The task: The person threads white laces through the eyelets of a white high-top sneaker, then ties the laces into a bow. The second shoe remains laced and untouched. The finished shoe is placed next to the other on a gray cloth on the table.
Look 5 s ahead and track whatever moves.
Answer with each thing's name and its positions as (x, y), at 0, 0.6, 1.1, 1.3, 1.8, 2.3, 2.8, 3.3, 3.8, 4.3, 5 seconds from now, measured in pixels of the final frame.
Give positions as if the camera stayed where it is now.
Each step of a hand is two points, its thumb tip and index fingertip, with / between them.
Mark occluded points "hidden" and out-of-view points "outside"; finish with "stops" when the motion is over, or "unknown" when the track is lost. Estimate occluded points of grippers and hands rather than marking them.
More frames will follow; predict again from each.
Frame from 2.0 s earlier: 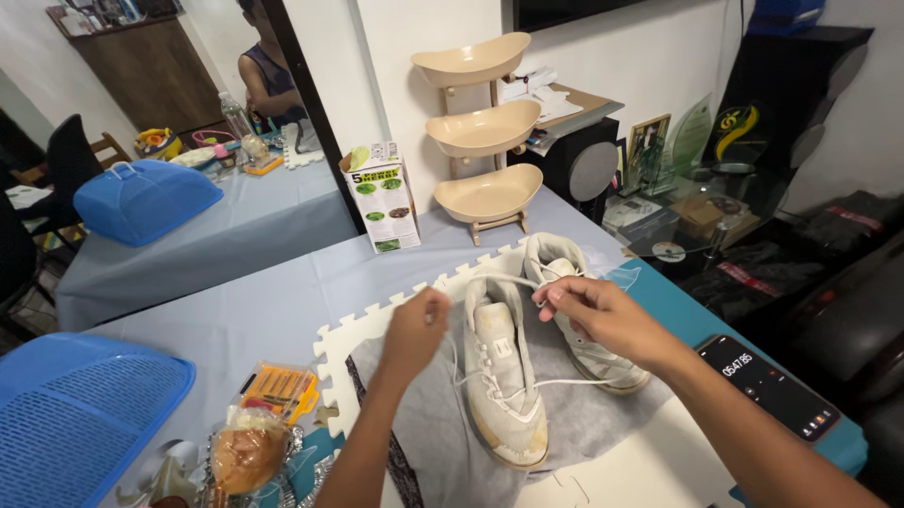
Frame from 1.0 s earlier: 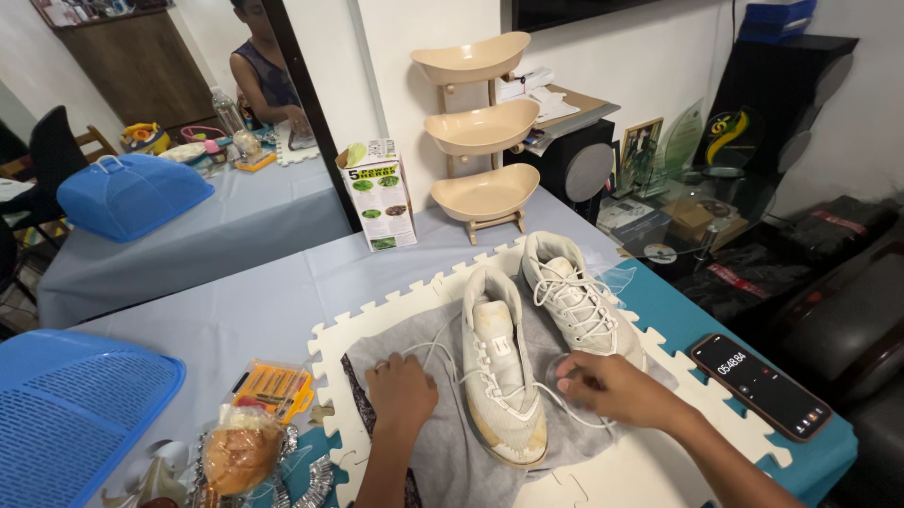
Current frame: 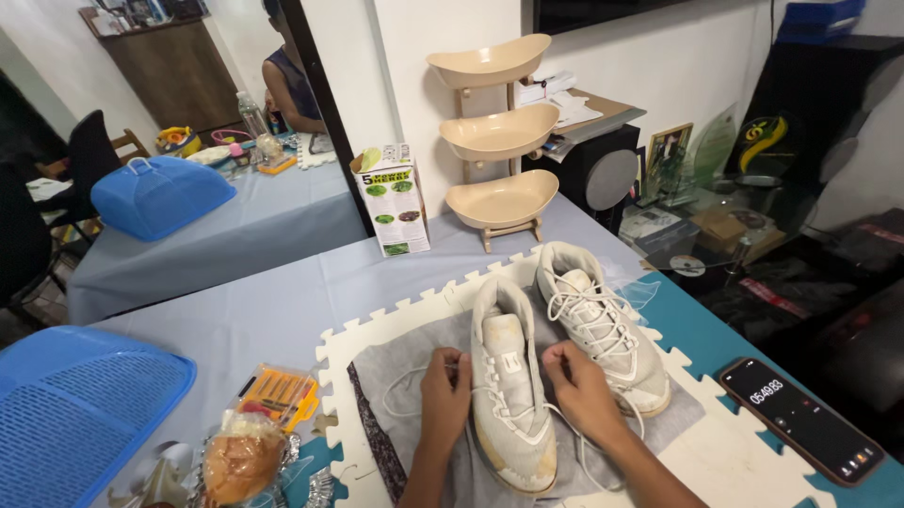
white high-top sneaker: (510, 387) (519, 385) (516, 386) (515, 386) (511, 397) (511, 397) (511, 397) (511, 397) (511, 397) (505, 394) (486, 403)
white shoelace: (511, 411) (516, 410) (514, 411) (514, 412) (527, 417) (526, 413) (516, 417) (526, 414) (524, 418) (508, 420) (500, 428)
left hand: (466, 357)/(462, 360) (472, 378)/(467, 377) (454, 352)/(460, 340) (458, 354)/(454, 335) (515, 398)/(535, 398) (517, 397)/(524, 390) (400, 370)/(398, 363) (538, 406)/(538, 396) (526, 394)/(517, 385) (497, 376)/(491, 372) (497, 404)/(490, 398)
right hand: (548, 359)/(547, 362) (558, 357)/(554, 374) (551, 361)/(553, 381) (549, 360)/(551, 380) (549, 368)/(531, 378) (585, 346)/(575, 355) (620, 329)/(599, 347) (574, 359)/(555, 388) (569, 358)/(520, 353) (516, 402)/(528, 355) (513, 423)/(521, 402)

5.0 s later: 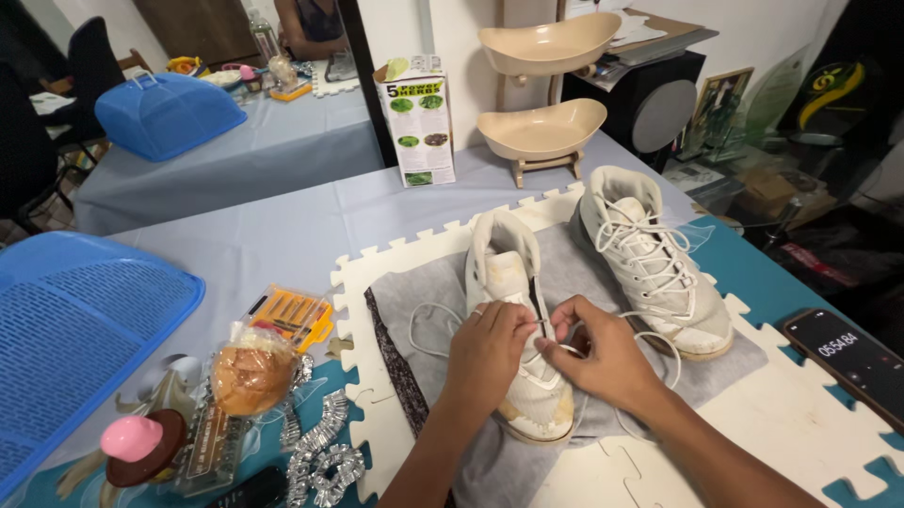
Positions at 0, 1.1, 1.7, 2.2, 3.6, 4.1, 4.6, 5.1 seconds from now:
white shoelace: (534, 353) (554, 339) (555, 338) (551, 337) (546, 331) stops
left hand: (533, 326)/(525, 318) (546, 321)/(553, 308) (534, 302)/(533, 284) (503, 297)/(511, 283) (521, 302)/(513, 286) (524, 241)/(509, 240) (507, 232)/(506, 240) (525, 244)/(519, 226)
right hand: (548, 349)/(559, 328) (577, 322)/(565, 311) (658, 260)/(638, 272) (782, 243)/(853, 208) (609, 296)/(600, 278) (566, 335)/(569, 325) (569, 311)/(569, 310) (594, 325)/(590, 316)

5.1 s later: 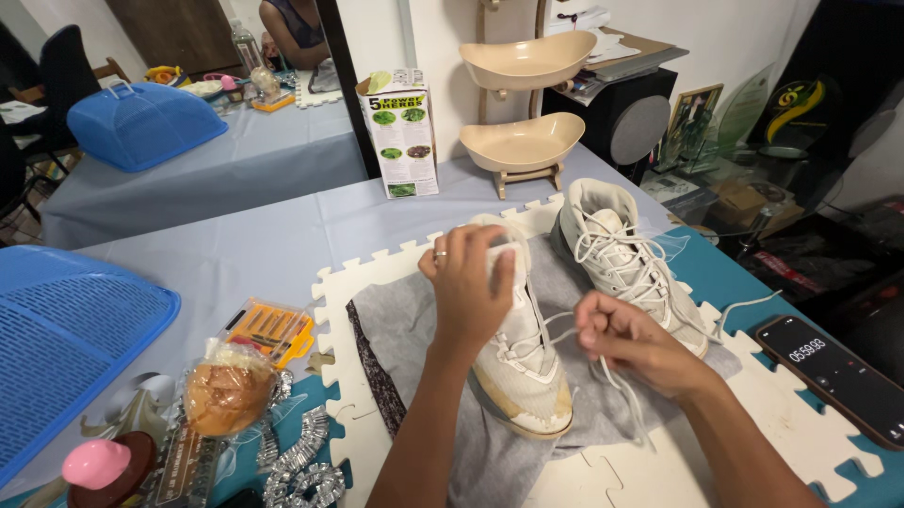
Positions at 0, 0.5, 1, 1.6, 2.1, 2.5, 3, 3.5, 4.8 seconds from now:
white shoelace: (531, 344) (541, 336) (543, 340) (573, 341) (537, 349) (534, 352) (532, 362) (535, 362) (510, 364)
left hand: (512, 255)/(507, 237) (525, 263)/(538, 245) (555, 287)/(561, 296) (609, 292)/(587, 286) (504, 237)/(506, 246) (549, 309)/(543, 306) (549, 326)/(548, 306) (559, 335)/(563, 327) (495, 347)/(503, 339)
right hand: (581, 336)/(577, 327) (622, 297)/(602, 294) (613, 297)/(617, 331) (678, 296)/(678, 318) (697, 269)/(692, 296) (816, 236)/(796, 271) (570, 336)/(556, 321) (586, 316)/(579, 337) (518, 368)/(524, 357)

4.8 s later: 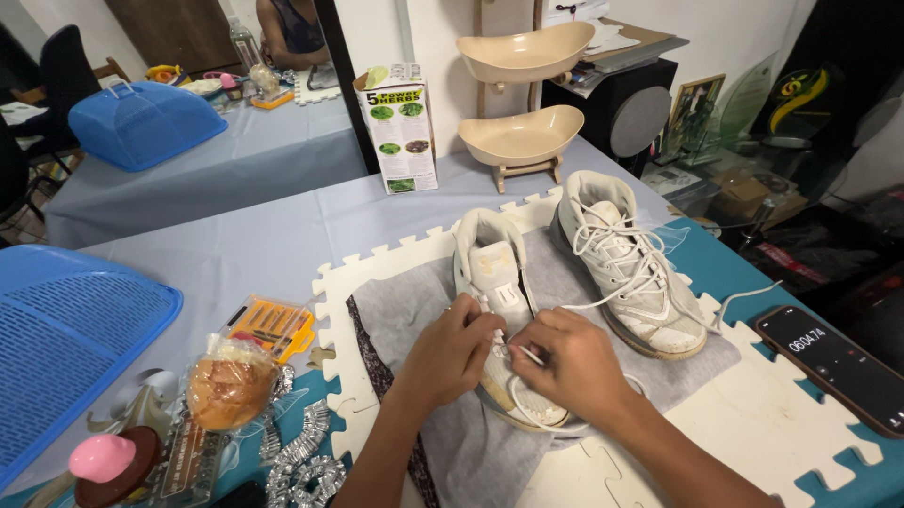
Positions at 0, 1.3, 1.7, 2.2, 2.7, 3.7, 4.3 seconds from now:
left hand: (491, 337)/(499, 328) (489, 329)/(496, 329) (491, 329)/(494, 331) (486, 328)/(498, 319) (494, 326)/(493, 326) (482, 309)/(494, 305) (424, 258)/(438, 248)
right hand: (513, 356)/(519, 346) (493, 356)/(504, 354) (495, 346)/(508, 340) (510, 341)/(506, 331) (506, 347)/(508, 333) (496, 364)/(511, 313) (497, 367)/(511, 303)

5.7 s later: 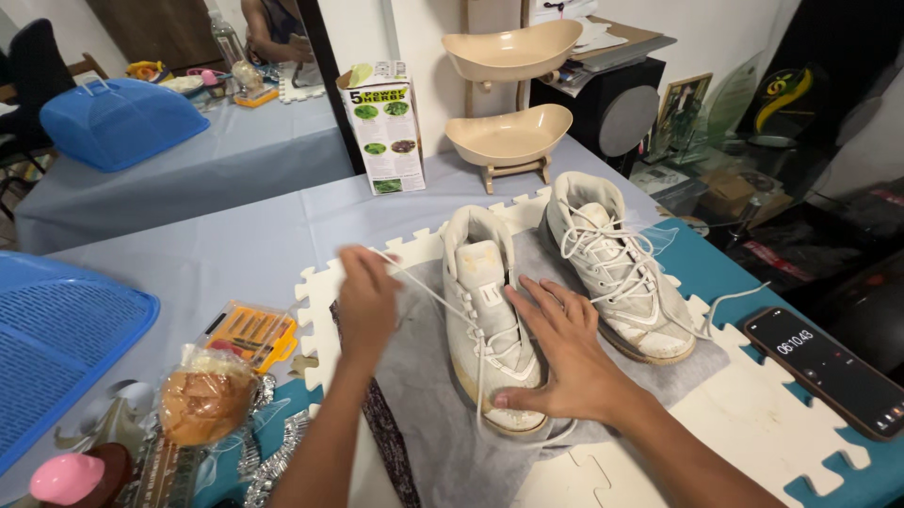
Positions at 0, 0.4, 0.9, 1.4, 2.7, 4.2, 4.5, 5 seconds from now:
left hand: (373, 255)/(372, 259) (367, 262)/(355, 237) (432, 291)/(429, 288) (349, 284)/(339, 278) (434, 305)/(432, 300) (485, 291)/(471, 282) (489, 249)/(470, 244) (483, 240)/(474, 245)
right hand: (498, 407)/(510, 292) (510, 357)/(505, 297) (557, 311)/(515, 305) (550, 314)/(516, 311) (483, 449)/(473, 409) (515, 394)/(520, 384) (510, 425)/(512, 410) (514, 423)/(512, 411)

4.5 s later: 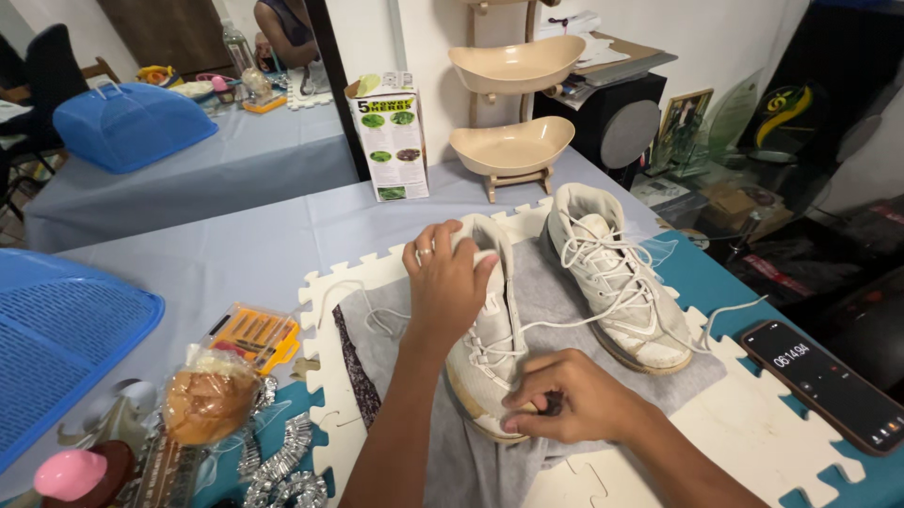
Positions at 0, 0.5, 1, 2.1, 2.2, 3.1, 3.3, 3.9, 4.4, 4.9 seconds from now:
left hand: (492, 255)/(473, 250) (486, 247)/(477, 252) (484, 282)/(463, 259) (484, 259)/(477, 250) (478, 252)/(476, 249) (452, 247)/(436, 248) (441, 271)/(430, 295) (446, 285)/(444, 306) (443, 234)/(476, 254) (537, 348)/(534, 344)
right hand: (512, 429)/(513, 415) (515, 428)/(513, 415) (516, 375)/(515, 363) (505, 408)/(535, 360) (506, 411)/(530, 347) (510, 387)/(534, 328) (520, 369)/(532, 341) (517, 381)/(528, 344) (523, 361)/(523, 318) (622, 306)/(571, 321)

